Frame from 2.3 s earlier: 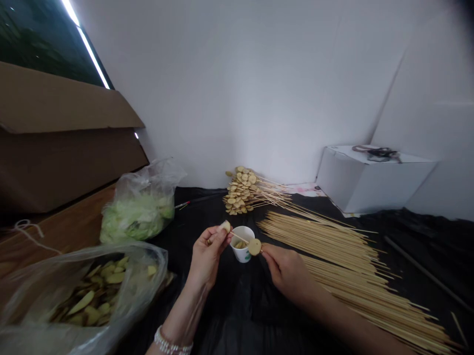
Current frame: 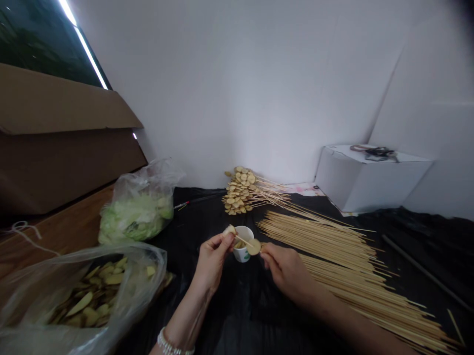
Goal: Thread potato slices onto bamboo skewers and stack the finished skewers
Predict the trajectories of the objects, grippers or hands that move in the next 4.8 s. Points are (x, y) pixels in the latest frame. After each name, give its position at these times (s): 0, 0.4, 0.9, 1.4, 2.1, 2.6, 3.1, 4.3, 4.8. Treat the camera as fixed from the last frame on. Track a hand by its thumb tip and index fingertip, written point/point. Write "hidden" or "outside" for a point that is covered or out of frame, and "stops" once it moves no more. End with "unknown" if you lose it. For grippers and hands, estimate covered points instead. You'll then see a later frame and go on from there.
white paper cup: (242, 247) (242, 247) (242, 247) (242, 247) (246, 260) (247, 259) (247, 258) (247, 247) (247, 247)
bamboo skewer: (261, 252) (259, 253) (259, 251) (265, 243) (255, 253) (255, 251) (255, 251) (260, 245) (262, 241)
round potato slice: (253, 247) (251, 247) (251, 245) (258, 237) (246, 247) (247, 246) (246, 246) (252, 238) (255, 235)
round potato slice: (230, 231) (238, 237) (239, 237) (247, 226) (233, 240) (234, 239) (233, 239) (241, 230) (244, 226)
left hand: (238, 236)/(239, 239) (243, 240)/(245, 247) (245, 240)/(244, 251) (237, 242)/(241, 237) (244, 256)/(247, 251) (239, 252)/(241, 252) (239, 251)/(239, 250) (236, 240)/(241, 237) (234, 237)/(235, 234)
right hand: (265, 254)/(265, 267) (262, 255)/(260, 264) (264, 255)/(260, 266) (266, 244)/(264, 253) (257, 256)/(248, 259) (258, 255)/(248, 256) (257, 255)/(247, 255) (262, 246)/(254, 247) (265, 244)/(256, 242)

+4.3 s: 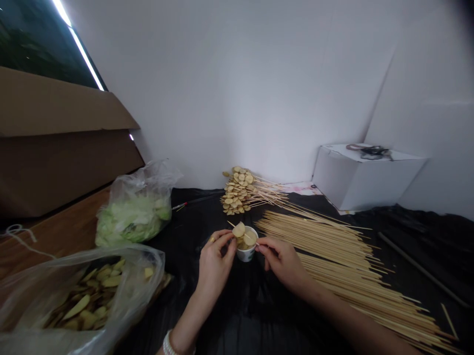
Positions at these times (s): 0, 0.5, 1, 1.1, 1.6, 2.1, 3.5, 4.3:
bamboo skewer: (258, 245) (260, 240) (258, 243) (258, 244) (257, 248) (256, 249) (258, 250) (258, 256)
round potato slice: (250, 238) (253, 234) (251, 237) (250, 238) (249, 242) (248, 244) (250, 245) (250, 248)
round potato slice: (238, 230) (241, 225) (238, 231) (237, 232) (235, 238) stops
round potato slice: hidden (230, 237) (222, 230) (220, 228) (217, 227) (217, 227) (221, 228) (223, 228)
left hand: (234, 240)/(239, 237) (232, 237)/(233, 234) (224, 231)/(223, 231) (221, 229)/(221, 229) (219, 232)/(219, 227) (219, 232)/(218, 229) (225, 231)/(228, 230) (228, 232)/(231, 231)
right hand: (260, 246)/(252, 246) (263, 243)/(254, 242) (262, 247)/(253, 246) (263, 248)/(253, 247) (262, 252)/(251, 249) (261, 252)/(249, 251) (262, 252)/(260, 262) (260, 255)/(263, 270)

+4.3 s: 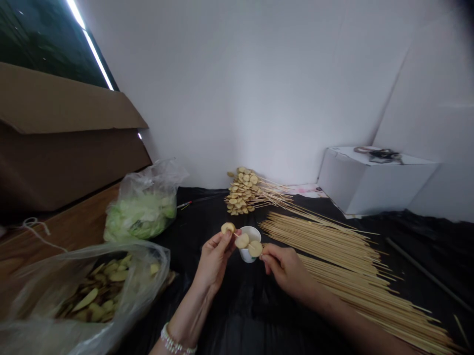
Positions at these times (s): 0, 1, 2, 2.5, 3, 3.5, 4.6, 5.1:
round potato slice: (242, 240) (234, 241) (234, 242) (235, 242) (236, 241) (244, 244) (241, 247) (241, 250)
round potato slice: (228, 228) (221, 229) (223, 230) (224, 231) (224, 232) (237, 237) (231, 239) (230, 241)
left hand: (233, 231)/(236, 230) (227, 229)/(227, 229) (229, 231)/(230, 230) (230, 232)/(230, 231) (231, 232)/(232, 232) (241, 235)/(245, 237) (241, 236)/(245, 239) (241, 236)/(243, 248)
right hand: (264, 256)/(267, 270) (263, 259)/(266, 274) (260, 262)/(263, 275) (261, 261)/(263, 275) (264, 257)/(265, 271) (259, 257)/(257, 269) (258, 260)/(254, 271) (258, 262)/(256, 274)

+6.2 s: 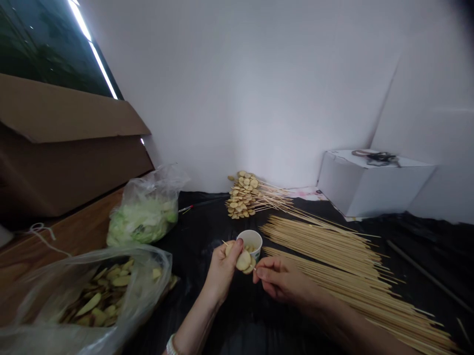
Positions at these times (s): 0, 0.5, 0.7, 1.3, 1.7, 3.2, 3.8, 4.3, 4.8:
bamboo skewer: (256, 268) (257, 270) (257, 266) (258, 262) (259, 259) (257, 257) (257, 256) (259, 252) (260, 252)
round potato slice: (250, 264) (252, 267) (252, 261) (254, 256) (257, 253) (252, 251) (245, 244) stops
round potato slice: (244, 260) (245, 261) (244, 260) (248, 253) (249, 250) (239, 238) (233, 232) (232, 232) (235, 228)
round potato slice: (230, 248) (228, 247) (227, 246) (233, 239) (234, 238) (231, 227) (225, 223) stops
left hand: (244, 240)/(243, 255) (240, 238)/(241, 255) (239, 237)/(241, 255) (242, 241)/(244, 251) (254, 250)/(247, 254) (255, 253)/(255, 241) (248, 246)/(246, 245) (249, 248)/(245, 240) (249, 244)/(253, 249)
right hand: (254, 269)/(251, 285) (256, 270)/(254, 286) (259, 269)/(257, 281) (259, 264)/(256, 275) (262, 261)/(261, 276) (261, 261)/(258, 275) (258, 259)/(255, 267) (263, 257)/(260, 262) (263, 257)/(260, 260)

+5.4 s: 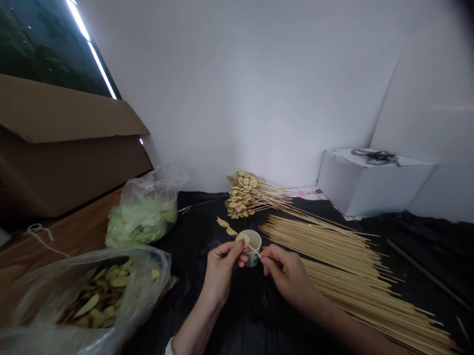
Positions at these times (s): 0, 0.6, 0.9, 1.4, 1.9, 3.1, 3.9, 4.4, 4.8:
bamboo skewer: (258, 253) (280, 224) (295, 212) (261, 188) (266, 187) hidden hidden hidden hidden
round potato slice: (243, 240) (270, 209) (286, 200) hidden hidden hidden hidden hidden hidden
round potato slice: (231, 232) (264, 198) (279, 193) hidden hidden hidden hidden hidden hidden
round potato slice: (222, 223) (259, 190) (275, 186) hidden hidden hidden hidden hidden hidden
left hand: (246, 243)/(248, 247) (273, 269)/(278, 276) (285, 290)/(291, 299) (283, 293)/(283, 299) (281, 291)/(284, 295) (278, 280)/(281, 292) (276, 279)/(279, 291) (255, 255)/(244, 237) (247, 255)/(242, 232)
right hand: (264, 258)/(260, 267) (279, 227)/(281, 232) (292, 215)/(295, 219) (262, 189)/(259, 190) (272, 190)/(268, 190) (296, 231)/(293, 236) (300, 236)/(294, 234) (293, 231)/(287, 230) (279, 240)/(270, 234)

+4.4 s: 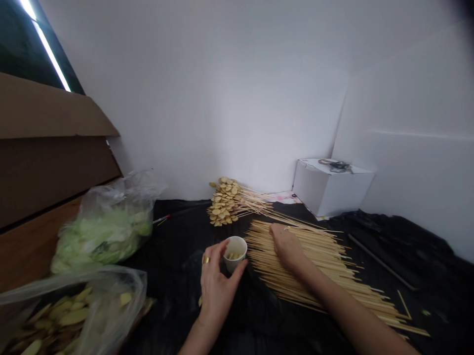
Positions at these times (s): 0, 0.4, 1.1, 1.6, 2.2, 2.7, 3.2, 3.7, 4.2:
white paper cup: (235, 253) (234, 254) (240, 256) (237, 260) (241, 267) (242, 266) (243, 269) (242, 269) (244, 264)
bamboo skewer: hidden (260, 240) (256, 246) (256, 245) (251, 254) (251, 253) (247, 261) (247, 262) (252, 252)
left hand: (243, 262)/(231, 245) (234, 264)/(228, 241) (239, 267)/(232, 240) (231, 269)/(232, 240) (248, 277)/(241, 254) (252, 274)/(246, 255) (243, 272)/(244, 258) (236, 270)/(240, 261) (237, 257)/(242, 251)
right hand: (275, 235)/(270, 235) (264, 244)/(256, 240) (259, 249)/(250, 245) (255, 247)/(252, 244) (250, 258)/(241, 256) (250, 257)/(240, 254) (248, 265)/(237, 260) (248, 265)/(238, 264) (251, 256)/(243, 257)

